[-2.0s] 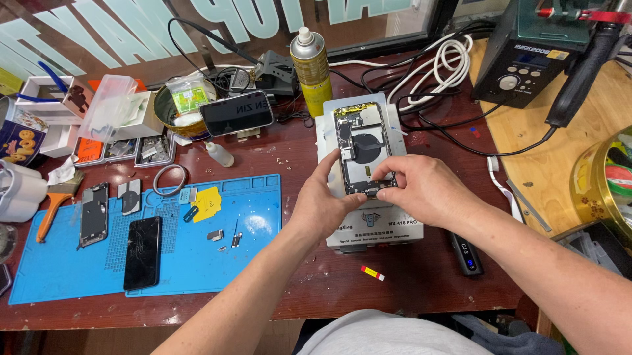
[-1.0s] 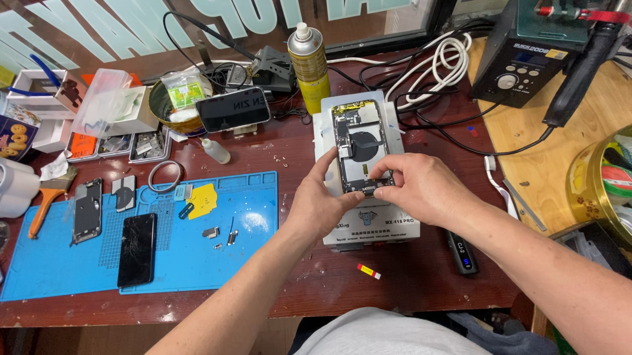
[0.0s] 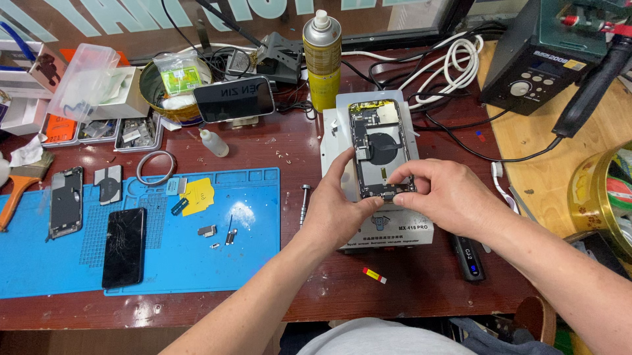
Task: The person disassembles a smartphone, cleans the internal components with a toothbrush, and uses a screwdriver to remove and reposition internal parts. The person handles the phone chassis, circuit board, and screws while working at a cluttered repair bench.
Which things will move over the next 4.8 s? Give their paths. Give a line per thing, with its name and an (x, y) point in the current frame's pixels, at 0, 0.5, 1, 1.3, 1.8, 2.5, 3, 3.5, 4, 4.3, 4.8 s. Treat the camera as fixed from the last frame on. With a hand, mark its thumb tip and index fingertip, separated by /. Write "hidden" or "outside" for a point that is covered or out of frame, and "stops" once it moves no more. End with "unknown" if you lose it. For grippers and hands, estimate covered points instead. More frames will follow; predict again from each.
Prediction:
silver precision screwdriver: hidden hidden hidden hidden hidden hidden hidden (440, 161) (442, 166) (444, 171) (428, 181)
left hand: (380, 206)/(350, 151) (380, 204)/(350, 151) (379, 205)/(349, 152) (382, 204)/(350, 149) (354, 209)/(327, 156) (307, 209)/(300, 208) (323, 199)/(323, 207) (415, 198)/(415, 209) (402, 208)/(407, 226) (398, 200)/(398, 220) (391, 207)/(389, 222)
right hand: (397, 200)/(395, 184) (388, 194)/(384, 166) (383, 180)/(378, 150) (385, 172)/(381, 148) (467, 208)/(469, 208) (427, 201)/(432, 190) (437, 176)/(446, 173) (438, 164)/(449, 140) (437, 171)/(463, 120) (440, 176)/(450, 139) (428, 179)/(427, 175)

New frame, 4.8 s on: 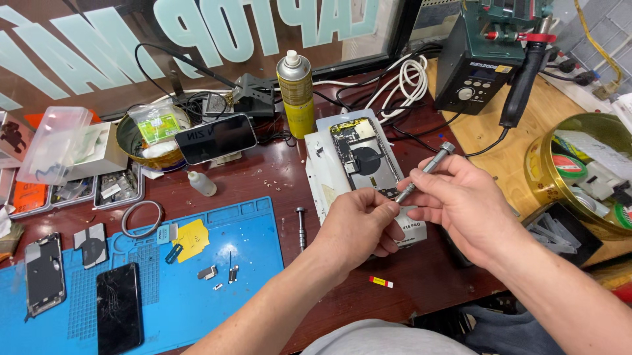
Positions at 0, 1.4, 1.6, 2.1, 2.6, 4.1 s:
silver precision screwdriver: (423, 175) (380, 142) (382, 145) (385, 146) (382, 145) (386, 127)
left hand: (396, 202)/(396, 217) (365, 190)/(346, 177) (364, 190)/(346, 177) (364, 188)/(347, 176) (363, 189)/(346, 177) (359, 191)/(346, 173)
right hand: (422, 172)/(420, 169) (380, 153)/(365, 146) (378, 155)/(366, 149) (380, 160)/(370, 150) (377, 159)/(372, 152) (384, 121)/(392, 91)

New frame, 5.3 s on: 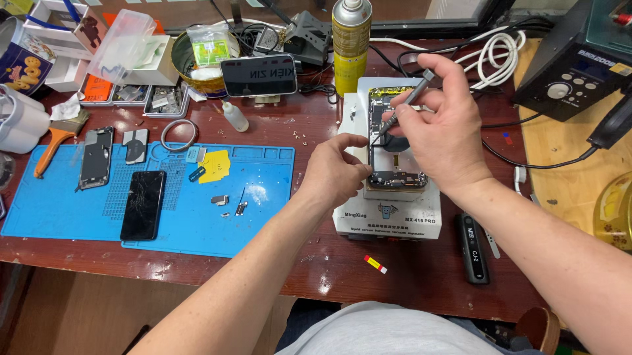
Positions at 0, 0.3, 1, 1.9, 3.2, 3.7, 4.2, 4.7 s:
silver precision screwdriver: (403, 106) (400, 109) hidden (377, 103) (398, 109) (398, 109) (403, 109) (401, 98)
left hand: (369, 171)/(365, 145) (369, 171)/(366, 144) (367, 170)/(365, 142) (373, 160)/(365, 145) (371, 152)/(363, 146) (371, 152)/(363, 146) (373, 152)/(363, 143) (357, 144)/(351, 145)
right hand: (400, 107)/(419, 58) (397, 110)/(413, 62) (360, 114)/(377, 108) (376, 111)/(352, 104) (389, 105)/(380, 88) (390, 107)/(382, 89) (394, 104)/(386, 81) (393, 92)/(397, 61)

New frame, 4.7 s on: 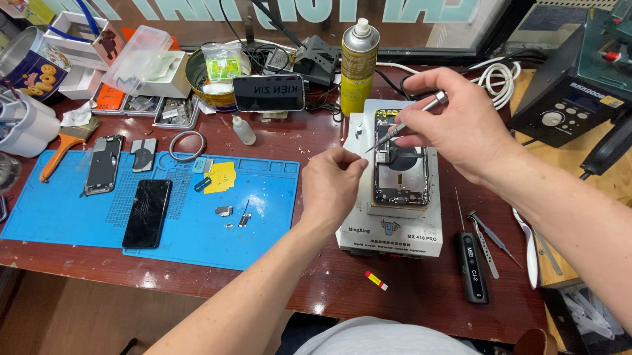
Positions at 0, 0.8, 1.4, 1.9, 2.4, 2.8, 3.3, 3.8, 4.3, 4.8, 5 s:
silver precision screwdriver: (407, 121) (308, 132) (332, 115) (402, 125) (397, 133) (395, 138) (393, 128) (391, 131) (390, 133) (389, 135) (409, 132)
left hand: (362, 161)/(356, 163) (187, 203)/(185, 197) (189, 207)/(180, 194) (341, 163)/(341, 151) (368, 170)/(367, 152) stops
right hand: (400, 115)/(403, 87) (298, 123)/(301, 96) (323, 103)/(328, 74) (399, 126)/(395, 93) (397, 127)/(393, 94) (395, 132)/(392, 101) (378, 131)/(393, 123) (371, 140)/(386, 137) (372, 139)/(359, 128) (385, 138)/(372, 121) (402, 129)/(397, 109)

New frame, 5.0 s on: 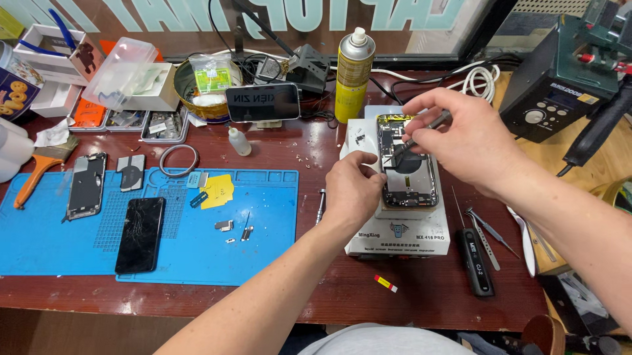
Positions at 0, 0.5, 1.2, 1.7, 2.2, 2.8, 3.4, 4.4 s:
silver precision screwdriver: (420, 136) (417, 143) (392, 138) (367, 134) (386, 143) (409, 145) (428, 128) (424, 133)
left hand: (382, 175)/(374, 161) (383, 173)/(377, 165) (198, 213)/(195, 211) (186, 226)/(185, 222) (185, 232)/(171, 217) (179, 238)/(160, 215) (264, 177)/(255, 165) (382, 177)/(374, 158)
right hand: (414, 134)/(406, 115) (416, 136)/(412, 116) (396, 128)/(390, 108) (373, 126)/(370, 105) (388, 134)/(386, 116) (408, 135)/(406, 115) (432, 123)/(429, 103) (418, 131)/(414, 109)

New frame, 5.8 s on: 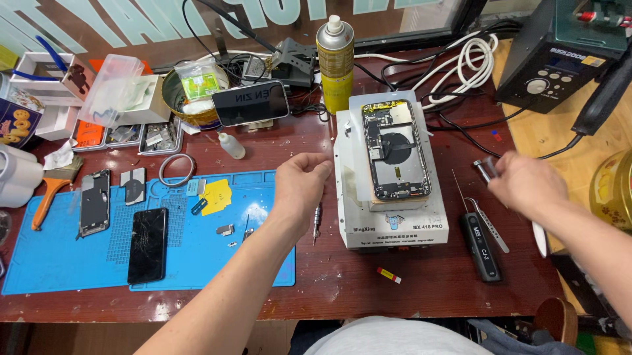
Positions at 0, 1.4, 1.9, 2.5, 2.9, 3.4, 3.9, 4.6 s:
silver precision screwdriver: (485, 175) (454, 192) stops
gray precision screwdriver: (494, 169) (369, 108) (348, 111) (323, 126) (330, 117) hidden hidden hidden
left hand: (328, 165)/(329, 162) (368, 167)/(363, 135) stops
right hand: (494, 185)/(500, 170) (385, 116)/(389, 100) (361, 124)/(365, 110) (358, 125)/(340, 115) (365, 123)/(352, 108) (376, 127)/(356, 115) (361, 105)/(361, 101) (377, 128)/(362, 110)

